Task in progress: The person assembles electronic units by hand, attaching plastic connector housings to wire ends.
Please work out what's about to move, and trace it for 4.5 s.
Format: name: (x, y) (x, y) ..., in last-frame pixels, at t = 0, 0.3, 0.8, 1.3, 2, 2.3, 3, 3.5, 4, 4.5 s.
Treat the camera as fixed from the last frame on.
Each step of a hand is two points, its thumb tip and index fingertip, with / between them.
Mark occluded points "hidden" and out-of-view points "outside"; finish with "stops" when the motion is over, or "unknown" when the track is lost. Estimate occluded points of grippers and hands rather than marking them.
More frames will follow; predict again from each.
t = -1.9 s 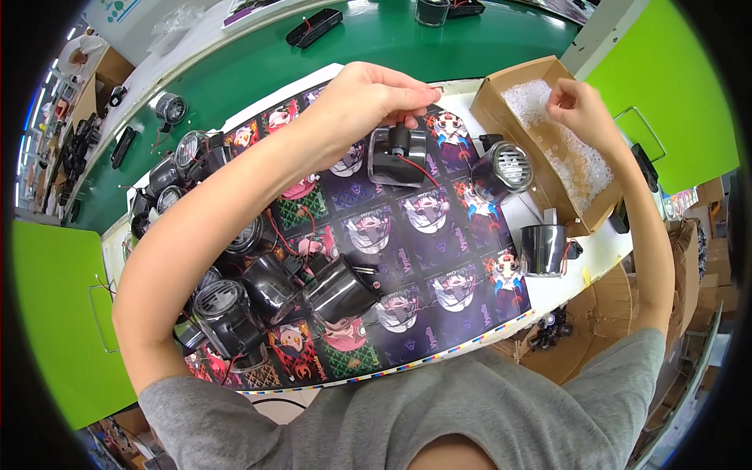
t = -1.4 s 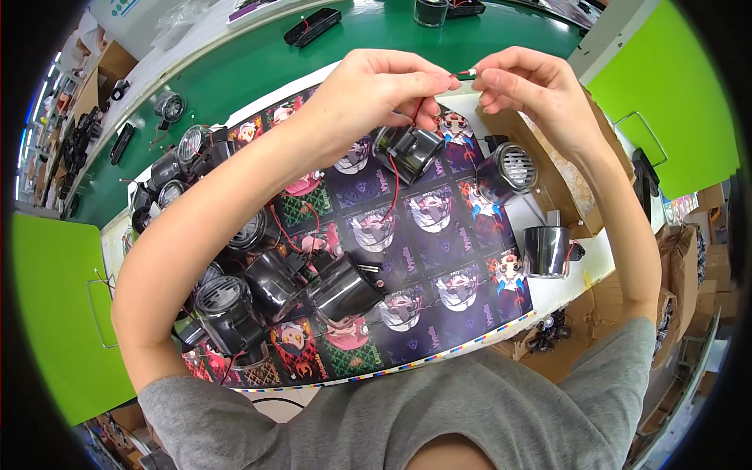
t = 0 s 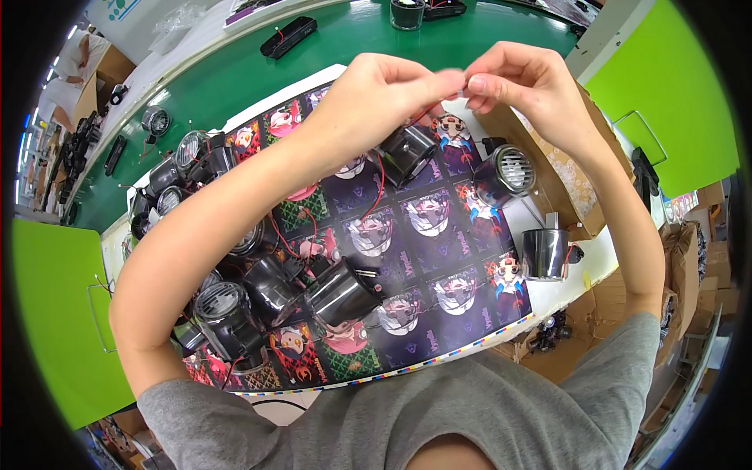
black cylindrical fan head with red wire: (407, 153) (398, 156) (397, 152) (400, 160) (399, 144) (394, 138) (381, 144) (379, 145) (377, 150) (372, 153)
left hand: (459, 83)/(457, 95) (425, 107)/(424, 111) (391, 143)/(386, 128) (400, 149)/(388, 131) (398, 134)/(393, 111) (401, 121)/(377, 109) (389, 125)/(379, 116) (386, 125)/(380, 116) (377, 128)/(372, 116) (360, 109)/(354, 119)
right hand: (475, 83)/(466, 79) (462, 76)/(470, 70) (459, 92)/(459, 80) (416, 131)/(404, 124) (410, 116)/(407, 113) (406, 109)/(404, 105) (400, 115)/(395, 124) (398, 121)/(400, 110) (389, 127)/(392, 113) (380, 120)/(382, 117)

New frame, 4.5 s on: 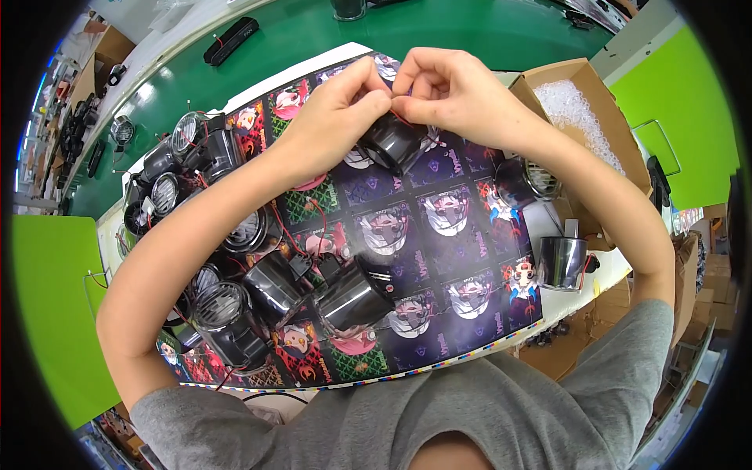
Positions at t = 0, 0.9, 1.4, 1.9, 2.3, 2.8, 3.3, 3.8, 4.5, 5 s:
black cylindrical fan head with red wire: (392, 142) (322, 72) (249, 51) stops
left hand: (384, 93)/(376, 104) (297, 45)/(291, 52) (229, 143)/(213, 109) (215, 127)/(213, 102) (240, 109)/(227, 100) (221, 105)/(215, 97) (204, 109)/(204, 102) (104, 197)/(95, 176) (116, 212)/(131, 189) (171, 318)/(128, 312)
right hand: (405, 107)/(406, 104) (436, 96)/(432, 87) (531, 96)/(530, 91) (578, 157)/(576, 151) (574, 151)/(574, 147) (573, 151)/(573, 150) (585, 131)/(587, 130) (576, 221)/(570, 214) (322, 105)/(315, 116) (233, 94)/(235, 99)

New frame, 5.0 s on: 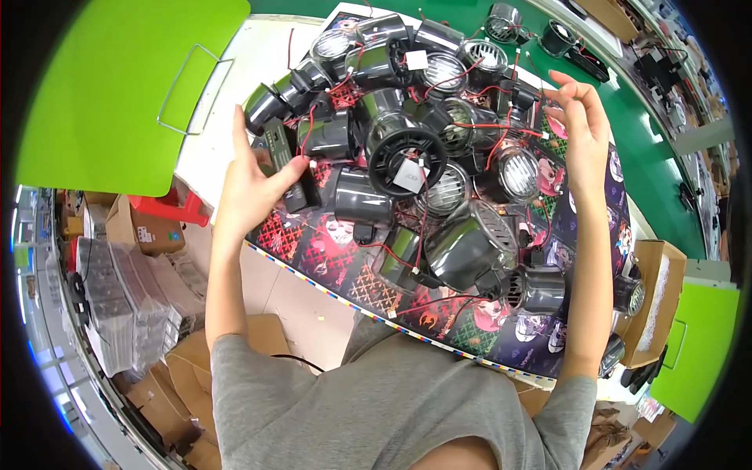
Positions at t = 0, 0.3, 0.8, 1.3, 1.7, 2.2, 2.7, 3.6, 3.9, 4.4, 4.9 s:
black fan with long rectangular handle: (277, 147) (222, 166) (402, 42) (656, 182) (690, 191) (705, 177) (694, 177) hidden hidden hidden hidden
black cylindrical fan head with red wire: (382, 29) (382, 29) (382, 29) (382, 29) (382, 29) (382, 29) (382, 29) (382, 29) (386, 35) (474, 61) (567, 124)
black cylindrical fan head with red wire: (333, 47) (333, 47) (333, 47) (333, 47) (333, 47) (333, 47) (333, 47) (333, 47) (337, 51) (425, 63) (542, 111)
black cylindrical fan head with red wire: (438, 38) (438, 38) (438, 38) (438, 38) (438, 38) (438, 38) (438, 38) (438, 38) (438, 38) (508, 82) (596, 162)
black cylindrical fan head with red wire: (484, 59) (484, 59) (484, 59) (484, 59) (484, 59) (484, 59) (484, 59) (484, 59) (483, 65) (551, 105) (626, 196)
black cylindrical fan head with red wire: (382, 65) (382, 65) (382, 65) (382, 65) (382, 65) (382, 65) (382, 65) (382, 65) (382, 65) (466, 100) (563, 164)
black cylindrical fan head with red wire: (443, 74) (443, 74) (443, 74) (443, 74) (443, 74) (443, 74) (443, 74) (443, 74) (443, 74) (522, 127) (591, 208)
black cylindrical fan head with red wire: (521, 100) (521, 100) (521, 100) (521, 100) (521, 100) (521, 100) (521, 100) (521, 100) (521, 100) (563, 163) (625, 234)
black cylindrical fan head with red wire: (468, 126) (468, 126) (468, 126) (468, 126) (468, 126) (468, 126) (468, 126) (468, 126) (468, 126) (499, 179) (567, 243)
black cylindrical fan head with red wire: (515, 174) (515, 174) (515, 174) (515, 174) (515, 174) (515, 174) (515, 174) (515, 174) (515, 174) (561, 218) (607, 281)
black cylindrical fan head with red wire: (511, 241) (511, 241) (511, 241) (511, 241) (511, 241) (511, 241) (511, 241) (511, 241) (511, 241) (511, 261) (535, 303)
black cylindrical fan head with red wire: (538, 289) (538, 289) (538, 289) (538, 289) (538, 289) (538, 289) (538, 289) (538, 289) (538, 289) (538, 289) (570, 341)
black cylindrical fan head with red wire: (470, 247) (470, 247) (470, 247) (470, 247) (470, 247) (470, 247) (470, 247) (470, 247) (470, 247) (475, 291) (497, 337)
black cylindrical fan head with red wire: (444, 188) (444, 188) (444, 188) (444, 188) (444, 188) (444, 188) (444, 188) (444, 188) (444, 188) (450, 227) (516, 275)
black cylindrical fan head with red wire: (402, 150) (402, 150) (402, 150) (402, 150) (402, 150) (402, 150) (402, 150) (402, 150) (402, 150) (415, 176) (517, 229)
black cylindrical fan head with red wire: (329, 135) (329, 135) (329, 135) (329, 135) (329, 135) (329, 135) (329, 135) (329, 135) (331, 140) (439, 139) (533, 193)
black cylindrical fan head with red wire: (303, 82) (303, 82) (303, 82) (303, 82) (303, 82) (303, 82) (303, 82) (303, 82) (299, 90) (394, 98) (516, 136)
left hand: (294, 161)/(235, 113) (219, 181)/(199, 131) (317, 97)/outside (653, 172)/(654, 108) (691, 200)/(690, 133) (613, 109)/(628, 78) (247, 80)/(245, 76) (280, 6)/(303, 7) outside (491, 39)/(508, 43) (591, 103)/(595, 109)
right hand: (570, 92)/(561, 91) (590, 92)/(578, 92) (614, 143)/(605, 136) (594, 241)/(585, 231) (701, 251)/(689, 227) (711, 180)/(705, 180) (694, 182)/(690, 186) (566, 88)/(554, 59) (473, 1)/(451, 15) (523, 59)/(500, 67) (612, 153)/(592, 141)

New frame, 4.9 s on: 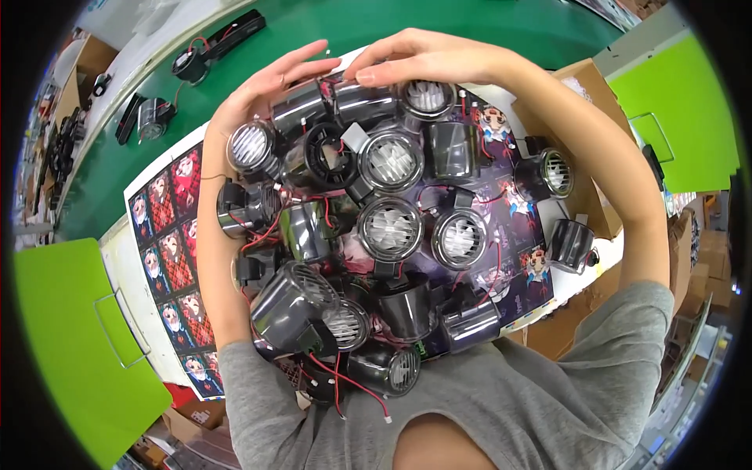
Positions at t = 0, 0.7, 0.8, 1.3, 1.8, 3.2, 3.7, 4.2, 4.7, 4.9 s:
black cylindrical fan head with red wire: (300, 109) (346, 96) (348, 96) (340, 93) (356, 90) (364, 81) (364, 81) (363, 66) (356, 76) (353, 73)
black cylindrical fan head with red wire: (253, 148) (296, 118) stops
black cylindrical fan head with red wire: (364, 102) (419, 96) stops
black cylindrical fan head with red wire: (427, 98) (478, 96) stops
black cylindrical fan head with red wire: (322, 157) (369, 149) stops
black cylindrical fan head with red wire: (391, 161) (440, 161) stops
black cylindrical fan head with red wire: (451, 149) (494, 155) stops
black cylindrical fan head with red wire: (390, 228) (426, 227) stops
black cylindrical fan head with red wire: (459, 237) (489, 246) stops
black cylindrical fan head with red wire: (308, 229) (344, 212) stops
black cylindrical fan head with red wire: (247, 208) (281, 179) stops
black cylindrical fan head with red wire: (259, 270) (282, 239) stops
left hand: (287, 72)/(327, 48) (353, 57)/(338, 75) (362, 63)/(351, 76) (331, 27)/(345, 30) (337, 19)/(349, 17) (346, 6)/(356, 11) (346, 16)/(355, 15) (360, 50)/(365, 22) (340, 35)/(367, 36) (339, 29)/(358, 29)
right hand: (363, 79)/(352, 80) (572, 133)/(573, 132) (568, 135)/(569, 137) (572, 130)/(570, 131) outside outside outside outside outside (358, 4)/(359, 13)

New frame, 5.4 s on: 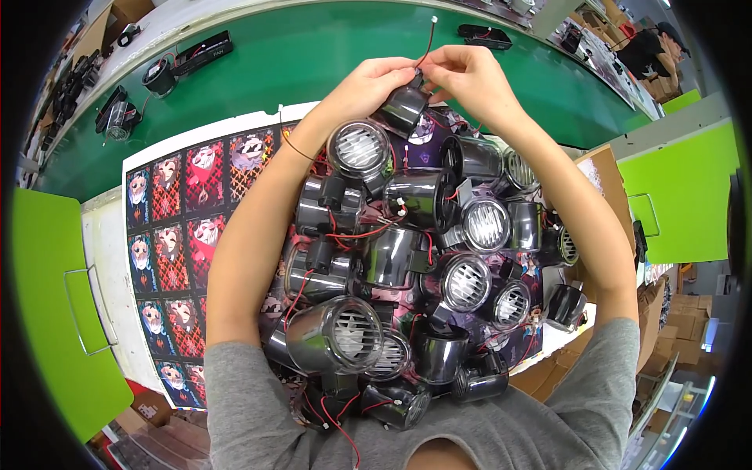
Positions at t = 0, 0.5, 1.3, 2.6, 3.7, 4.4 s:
black cylindrical fan head with red wire: (403, 108) (411, 94) (406, 91) (394, 113) (408, 115) (398, 107)
left hand: (417, 72)/(424, 71) (411, 60)/(416, 47) (402, 56)/(409, 50) (395, 67)/(404, 60) (447, 44)/(453, 52) (445, 52)/(448, 56)
right hand: (425, 66)/(421, 70) (420, 59)/(421, 51) (406, 60)/(421, 60) (579, 215)/(579, 211) (460, 18)/outside (465, 43)/outside

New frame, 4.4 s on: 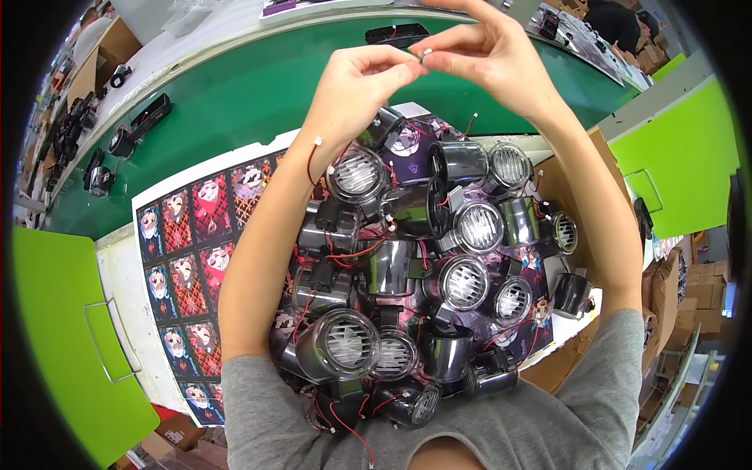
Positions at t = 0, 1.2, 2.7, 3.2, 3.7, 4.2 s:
black cylindrical fan head with red wire: (378, 126) (400, 124) (407, 126) (406, 124) (403, 130) (401, 131)
left hand: (416, 65)/(421, 68) (403, 108)/(402, 86) (405, 105)/(392, 93) (404, 92)/(398, 93) (396, 91)/(397, 98) (399, 94)/(407, 100)
right hand: (430, 56)/outside (440, 45)/(439, 42) (415, 98)/(409, 92) (412, 95)/(414, 90) (403, 98)/(408, 92) (405, 98)/(407, 90)

